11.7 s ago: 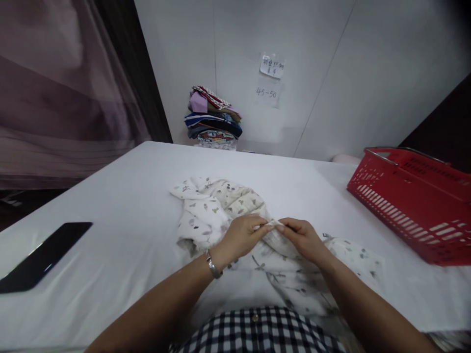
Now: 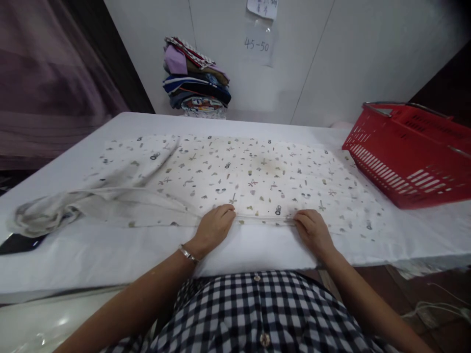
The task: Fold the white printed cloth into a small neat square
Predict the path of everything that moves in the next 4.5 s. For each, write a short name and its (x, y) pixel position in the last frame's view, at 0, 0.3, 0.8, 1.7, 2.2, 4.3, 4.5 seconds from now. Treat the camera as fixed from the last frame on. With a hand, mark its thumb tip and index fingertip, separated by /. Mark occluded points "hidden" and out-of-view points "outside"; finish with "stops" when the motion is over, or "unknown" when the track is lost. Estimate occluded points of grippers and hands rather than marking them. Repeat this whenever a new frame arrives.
white printed cloth: (230, 182) (230, 183) (229, 182) (234, 184) (242, 182) (233, 177) (232, 184)
right hand: (297, 221)/(293, 220) (295, 227)/(288, 225) (290, 225)/(287, 224) (290, 232)/(286, 222) (290, 232)/(286, 223) unknown

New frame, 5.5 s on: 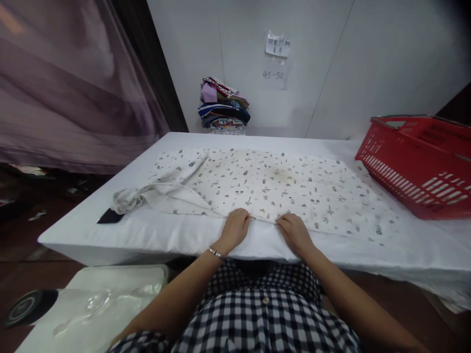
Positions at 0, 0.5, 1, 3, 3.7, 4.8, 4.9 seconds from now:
white printed cloth: (254, 186) (250, 180) (248, 176) (250, 184) (263, 188) (255, 184) (254, 183)
left hand: (250, 219)/(250, 221) (256, 217)/(257, 217) (255, 216)/(255, 215) (261, 225)/(264, 228) (263, 234)/(264, 232) (198, 216)/(207, 211) (197, 215)/(206, 209)
right hand: (280, 225)/(276, 223) (290, 228)/(286, 220) (418, 243)/(412, 246) (430, 248)/(424, 251) (299, 230)/(294, 216) (232, 226)/(229, 221) (228, 223)/(224, 219)

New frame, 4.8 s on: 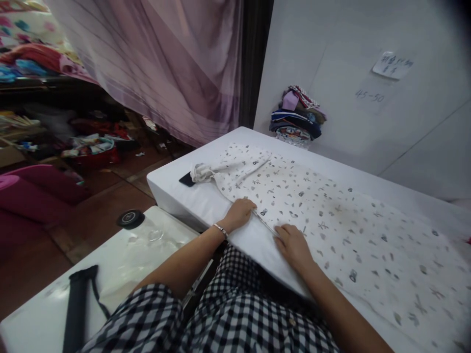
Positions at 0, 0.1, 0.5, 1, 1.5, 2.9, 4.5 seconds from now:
left hand: (248, 210)/(256, 209) (248, 209)/(256, 208) (245, 208)/(251, 206) (247, 212)/(251, 211) (250, 213)/(253, 213) (248, 217)/(249, 214) (243, 220)/(249, 221)
right hand: (277, 237)/(274, 230) (274, 232)/(270, 226) (272, 226)/(267, 224) (272, 223)/(268, 227) (274, 222)/(269, 225) (267, 230)/(262, 223) (292, 258)/(294, 237)

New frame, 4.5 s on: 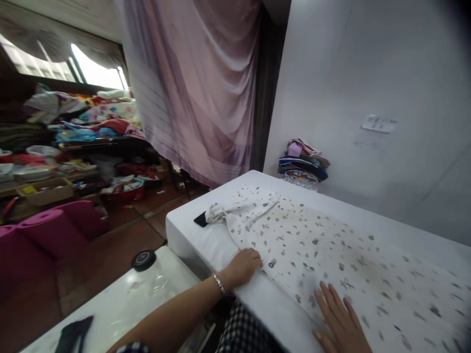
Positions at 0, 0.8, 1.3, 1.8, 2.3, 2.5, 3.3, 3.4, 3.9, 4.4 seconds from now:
white printed cloth: (327, 257) (321, 251) (327, 251) (353, 274) (383, 297) (386, 297) (376, 295) stops
left hand: (255, 267)/(261, 269) (212, 218)/(205, 215) (209, 186)/(207, 188) (326, 238)/(323, 241) (357, 309)/(354, 307) (348, 285)/(349, 287) (377, 348)/(374, 350) outside (317, 260)/(313, 267) (311, 257)/(308, 260)

